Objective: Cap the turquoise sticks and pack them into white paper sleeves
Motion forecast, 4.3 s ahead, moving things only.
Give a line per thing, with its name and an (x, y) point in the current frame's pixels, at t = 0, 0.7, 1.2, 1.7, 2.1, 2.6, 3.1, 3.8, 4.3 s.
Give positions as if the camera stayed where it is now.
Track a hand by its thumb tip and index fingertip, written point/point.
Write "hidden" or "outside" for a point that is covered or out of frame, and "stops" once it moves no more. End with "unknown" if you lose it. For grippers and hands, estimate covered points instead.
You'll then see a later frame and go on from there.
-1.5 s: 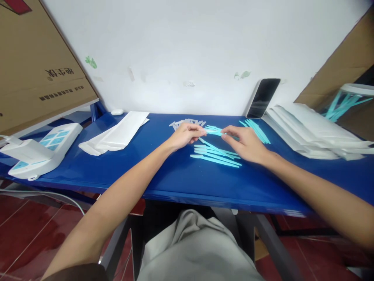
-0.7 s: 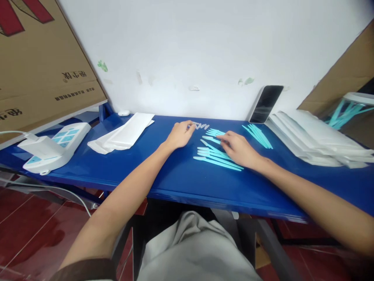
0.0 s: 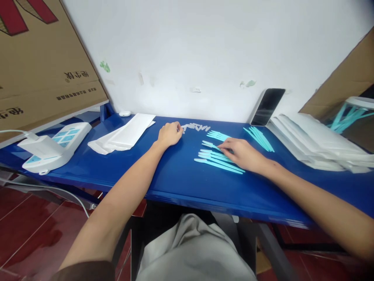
turquoise stick: hidden hidden hidden hidden (222, 136) (226, 133) (230, 131) (224, 140) (223, 136)
small translucent cap: hidden hidden hidden (192, 140) (193, 138) (199, 127) (202, 129) (209, 139) hidden
small translucent cap: hidden hidden hidden hidden hidden hidden hidden (184, 134) (208, 133)
left hand: (180, 128)/(180, 132) (181, 132)/(184, 130) (181, 136)/(189, 136) (188, 139)/(192, 139) (190, 138)/(190, 140) (197, 126)/(197, 128) (200, 128)/(199, 130) (183, 135)/(182, 134) (205, 132)/(206, 136)
right hand: (222, 149)/(216, 150) (223, 146)/(219, 145) (229, 145)/(223, 144) (232, 148)/(221, 143) (229, 142)/(223, 140) (229, 138)/(227, 136) (230, 136)/(223, 134) (228, 143)/(222, 145) (227, 140)/(221, 136)

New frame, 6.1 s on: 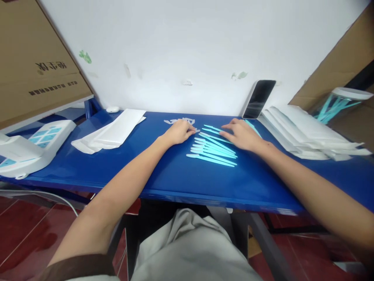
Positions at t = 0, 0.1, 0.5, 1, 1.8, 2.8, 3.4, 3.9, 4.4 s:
turquoise stick: (215, 127) (215, 128) (221, 130) (220, 129) (222, 121) (225, 120) (219, 126) stops
small translucent cap: (197, 131) (196, 132) (194, 133) (193, 133) (197, 122) (201, 121) (201, 134) hidden hidden
left hand: (195, 132)/(195, 134) (193, 133)/(194, 135) (193, 135)/(193, 130) (190, 134)/(192, 134) (197, 125)/(193, 120) (198, 125)/(194, 120) (202, 128)/(200, 124) (202, 126)/(195, 133) (202, 123)/(201, 129)
right hand: (221, 132)/(221, 129) (221, 134)/(219, 132) (225, 135)/(222, 134) (223, 132)/(218, 131) (224, 128)/(220, 127) (226, 127)/(221, 128) (222, 130)/(217, 133) (221, 130)/(217, 136) (223, 128)/(221, 135)

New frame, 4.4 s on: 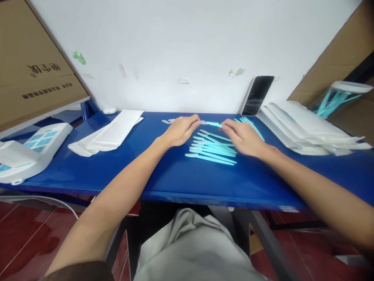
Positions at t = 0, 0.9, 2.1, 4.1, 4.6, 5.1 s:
bundle of capped turquoise sticks: (212, 149) (212, 149) (207, 146) (243, 120) (236, 127) (235, 125)
left hand: (200, 122)/(199, 128) (204, 126)/(203, 129) (191, 126)/(177, 136) unknown
right hand: (222, 126)/(219, 133) (220, 130)/(219, 136) (207, 156)/(203, 135) (227, 112)/(232, 117) (217, 123)/(226, 124) (217, 121)/(226, 127)

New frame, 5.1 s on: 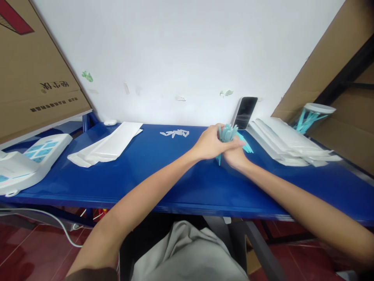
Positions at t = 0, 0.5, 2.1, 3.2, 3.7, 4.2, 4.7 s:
bundle of capped turquoise sticks: (226, 139) (226, 139) (194, 134) (193, 122) (178, 110) hidden hidden
white paper sleeve: (117, 141) (117, 141) hidden (155, 126) (157, 137) (207, 122) (331, 81)
right hand: (210, 135)/(218, 141) (208, 139)/(217, 145) (203, 135)/(203, 136) (195, 128)/(188, 118) (177, 102)/(178, 102) (214, 103)/(211, 99) (339, 59)/(341, 61)

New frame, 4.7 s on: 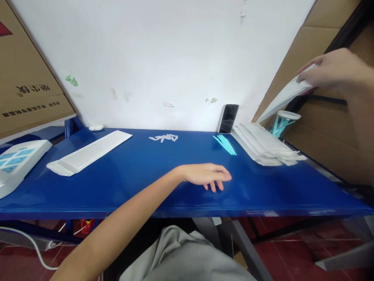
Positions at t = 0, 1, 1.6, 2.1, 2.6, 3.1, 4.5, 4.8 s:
bunch of uncapped turquoise sticks: (225, 144) (225, 144) (194, 149) (186, 162) (187, 160) (189, 161) (194, 157) (193, 157)
white paper sleeve: (288, 95) (260, 139) stops
left hand: (233, 179)/(231, 181) (185, 148)/(187, 151) (168, 143)/(170, 144) (163, 145)/(164, 149) (167, 149)/(169, 152) (179, 155)/(180, 152) (186, 159)/(184, 147) (186, 159)/(183, 146)
right hand: (297, 77)/(299, 78) (262, 123)/(262, 126) (199, 153)/(199, 155) (191, 160)/(187, 159) (192, 157)/(189, 156) (199, 148)/(206, 151) (201, 146)/(200, 146) (198, 149)/(195, 149)

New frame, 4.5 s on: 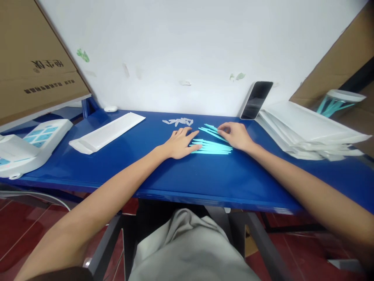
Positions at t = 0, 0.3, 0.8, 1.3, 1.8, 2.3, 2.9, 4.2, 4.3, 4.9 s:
bunch of uncapped turquoise sticks: (212, 143) (211, 142) (210, 146) (210, 146) (210, 146) (208, 148) (205, 147) stops
left hand: (202, 145)/(199, 132) (202, 144)/(199, 131) (198, 145)/(199, 132) (199, 152)/(202, 143) (198, 151)/(200, 144) (198, 156)/(201, 144) (196, 153)/(198, 136) (192, 139)/(194, 132) stops
right hand: (219, 131)/(217, 131) (215, 135)/(212, 135) (213, 138)/(209, 140) (214, 135)/(208, 136) (215, 138)/(207, 135) (213, 147)/(206, 139) (209, 154)/(201, 141) (209, 157)/(200, 150) (209, 157)/(200, 150) (210, 151)/(201, 144)

